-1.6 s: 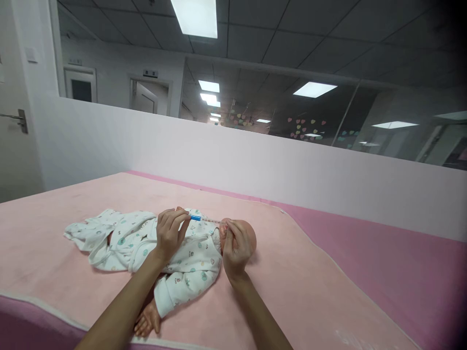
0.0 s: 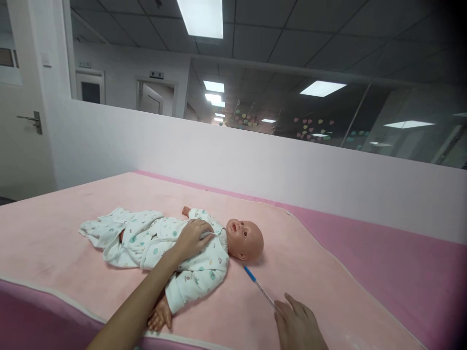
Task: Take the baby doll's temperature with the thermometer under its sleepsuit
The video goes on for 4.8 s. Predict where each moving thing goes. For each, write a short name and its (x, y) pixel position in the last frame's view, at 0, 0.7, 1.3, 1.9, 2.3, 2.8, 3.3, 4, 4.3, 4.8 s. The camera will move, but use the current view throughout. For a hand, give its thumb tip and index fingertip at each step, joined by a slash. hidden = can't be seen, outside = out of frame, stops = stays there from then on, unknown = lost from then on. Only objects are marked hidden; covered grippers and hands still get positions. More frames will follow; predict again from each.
left hand: (214, 234)/(214, 235) (212, 228)/(217, 226) (216, 237)/(222, 231) (213, 235)/(216, 233) (211, 237)/(215, 237) (210, 236)/(214, 236) (210, 235)/(212, 234) (210, 237)/(212, 236) (211, 235)/(213, 236) (209, 231)/(215, 226)
right hand: (275, 303)/(270, 298) (216, 237)/(211, 231) (218, 240)/(212, 241) (218, 237)/(215, 233) (217, 238)/(216, 226) (218, 236)/(211, 234) (218, 235)/(212, 236) (218, 236)/(211, 235) (220, 236)/(213, 234) (214, 235)/(210, 232)

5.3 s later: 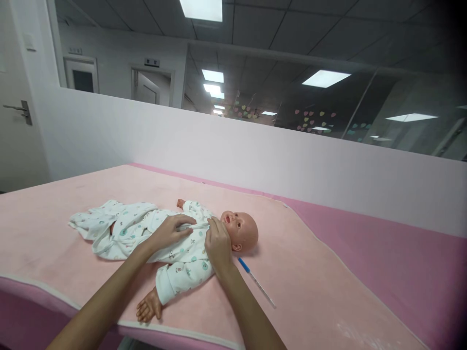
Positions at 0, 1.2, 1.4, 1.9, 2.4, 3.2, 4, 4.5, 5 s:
white patterned sleepsuit: (168, 249) (155, 235) (154, 235) (155, 232) (154, 231) (164, 243) stops
left hand: (191, 229)/(197, 224) (188, 228)/(195, 227) (188, 227)/(194, 227) (188, 226)/(196, 224) (190, 228)/(191, 219) (174, 221)/(178, 220) (166, 233)/(176, 228) (166, 231)/(172, 230) (166, 229)/(172, 230)
right hand: (212, 228)/(204, 220) (198, 227)/(197, 231) (198, 226)/(198, 230) (198, 226)/(197, 228) (198, 225)/(196, 227) (196, 225)/(195, 229) (188, 230)/(182, 231) stops

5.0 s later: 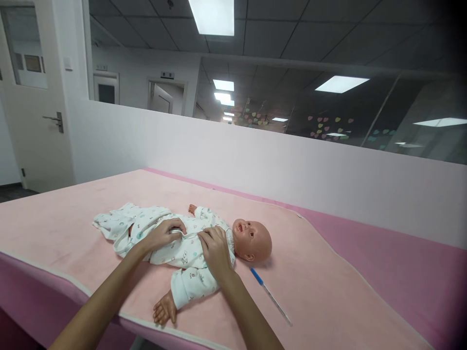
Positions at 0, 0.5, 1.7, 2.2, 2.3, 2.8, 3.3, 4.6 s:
thermometer with blue end: (270, 295) (270, 295) (270, 295) (244, 283) (238, 281) (209, 268) (278, 224) (271, 290)
white patterned sleepsuit: (180, 250) (179, 251) (179, 245) (177, 228) (177, 228) (177, 228) (177, 228) (174, 238)
left hand: (179, 234)/(185, 235) (186, 232)/(185, 234) (171, 225)/(183, 221) (185, 237)/(194, 240) (190, 247)/(200, 248) (192, 262)/(191, 260) (187, 237)/(190, 227) (217, 230)/(218, 229)
right hand: (203, 236)/(197, 238) (202, 235)/(197, 237) (243, 233)/(238, 225) unknown

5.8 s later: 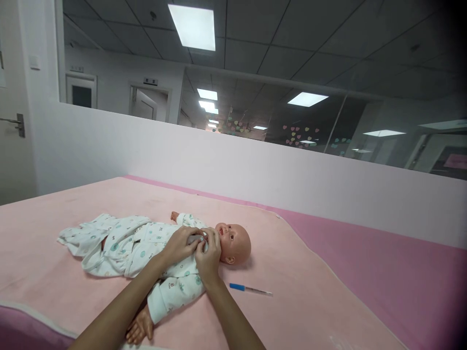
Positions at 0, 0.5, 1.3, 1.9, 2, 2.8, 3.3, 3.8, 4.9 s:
white patterned sleepsuit: (155, 250) (155, 250) (155, 249) (154, 249) (154, 249) (155, 249) (152, 245) (157, 259) (160, 265)
left hand: (199, 239)/(205, 238) (204, 242)/(204, 237) (201, 239)/(206, 237) (200, 239)/(205, 236) (200, 238)/(203, 237) (200, 238)/(203, 237) (195, 238)/(196, 236) (182, 242)/(186, 239) (184, 239)/(186, 240)
right hand: (206, 242)/(199, 232) (209, 244)/(203, 236) (207, 242)/(202, 233) (208, 241)/(201, 234) (208, 241)/(201, 234) (207, 242)/(199, 235) (208, 240)/(200, 234) (198, 240)/(191, 236) (196, 240)/(191, 243)

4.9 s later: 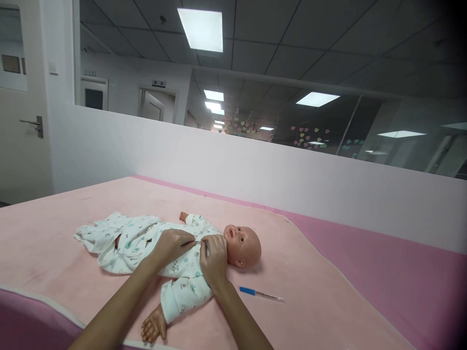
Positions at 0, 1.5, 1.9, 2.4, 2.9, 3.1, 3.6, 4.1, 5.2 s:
white patterned sleepsuit: (171, 265) (168, 258) (169, 258) (169, 259) (169, 260) (170, 255) (165, 244) (159, 241) (164, 241)
left hand: (194, 241)/(196, 242) (174, 243)/(176, 239) (173, 240)/(175, 240) (175, 245)/(178, 245) (172, 244)/(178, 238) (177, 234)/(179, 233) (210, 241)/(211, 242) (198, 221)/(201, 224) (198, 224)/(198, 230)
right hand: (206, 243)/(201, 245) (208, 244)/(204, 246) (208, 244)/(204, 246) (208, 245)/(205, 247) (208, 246)/(205, 247) (208, 248)/(206, 249) (219, 252)/(216, 243) (276, 294)/(276, 303) (207, 231)/(201, 237)

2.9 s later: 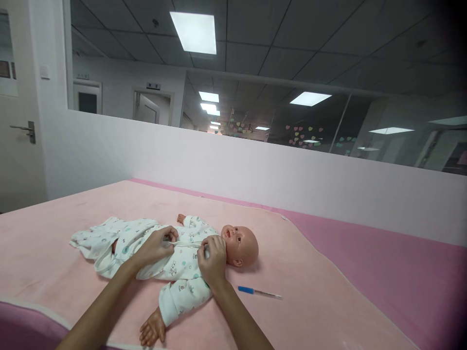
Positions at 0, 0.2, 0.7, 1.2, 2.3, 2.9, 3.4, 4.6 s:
white patterned sleepsuit: (167, 262) (167, 257) (162, 246) (156, 243) (162, 243) (162, 244) (161, 247) (157, 247)
left hand: (169, 247)/(176, 240) (175, 236)/(177, 235) (207, 242)/(209, 242) (195, 222)/(199, 225) (196, 225)/(196, 231) (196, 223)/(201, 219) (195, 228)/(197, 227) (203, 242)/(199, 223)
right hand: (206, 247)/(203, 248) (206, 248)/(203, 250) (216, 252)/(213, 243) (274, 291)/(274, 300) (204, 232)/(199, 238) (206, 236)/(201, 238) (196, 239)/(197, 239) (244, 230)/(238, 229)

